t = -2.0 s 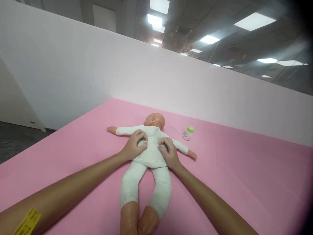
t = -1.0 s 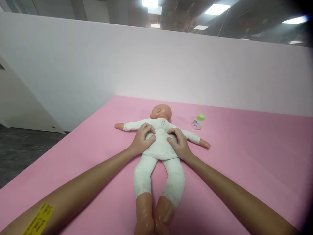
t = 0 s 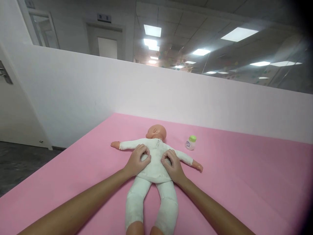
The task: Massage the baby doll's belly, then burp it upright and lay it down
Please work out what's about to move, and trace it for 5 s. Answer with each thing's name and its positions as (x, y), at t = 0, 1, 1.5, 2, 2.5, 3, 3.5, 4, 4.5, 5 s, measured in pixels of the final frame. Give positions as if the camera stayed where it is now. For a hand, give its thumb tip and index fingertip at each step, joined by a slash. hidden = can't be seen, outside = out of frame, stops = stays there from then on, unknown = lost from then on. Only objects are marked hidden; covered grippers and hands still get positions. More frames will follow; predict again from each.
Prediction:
left hand: (150, 155)/(148, 157) (148, 154)/(148, 156) (149, 153)/(147, 156) (148, 154)/(147, 156) (148, 155)/(151, 150) (148, 155)/(148, 155) stops
right hand: (163, 158)/(165, 161) (163, 159)/(160, 154) (162, 158)/(160, 154) (162, 158)/(160, 154) stops

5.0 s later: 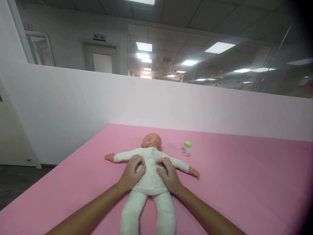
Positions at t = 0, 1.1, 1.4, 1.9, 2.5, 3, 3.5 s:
left hand: (144, 166)/(143, 168) (145, 165)/(149, 160) (145, 165)/(147, 164) stops

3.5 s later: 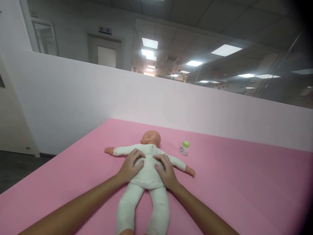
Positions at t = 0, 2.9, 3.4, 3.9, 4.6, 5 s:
baby doll in white outfit: (149, 168) hidden hidden (153, 167) (154, 173) (154, 176)

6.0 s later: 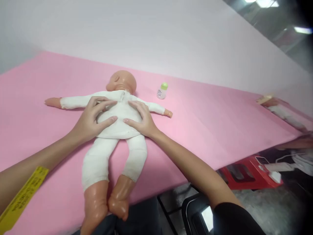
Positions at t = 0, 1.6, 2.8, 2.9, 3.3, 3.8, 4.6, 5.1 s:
baby doll in white outfit: (119, 118) (118, 117) (118, 120) (117, 121) (118, 117) (118, 117) (115, 120) (120, 124)
left hand: (118, 117)/(119, 103) (110, 113)/(107, 113) (106, 114)/(106, 116) (106, 114)/(110, 110) (114, 115)/(111, 108) (113, 111)/(112, 103) (109, 113)/(103, 116) (109, 120)/(109, 107)
right hand: (125, 121)/(129, 103) (130, 111)/(133, 114) (127, 117)/(130, 116) (126, 117)/(130, 116) (123, 117)/(129, 108) (124, 114)/(128, 104) (127, 115)/(129, 114) (128, 119)/(128, 109)

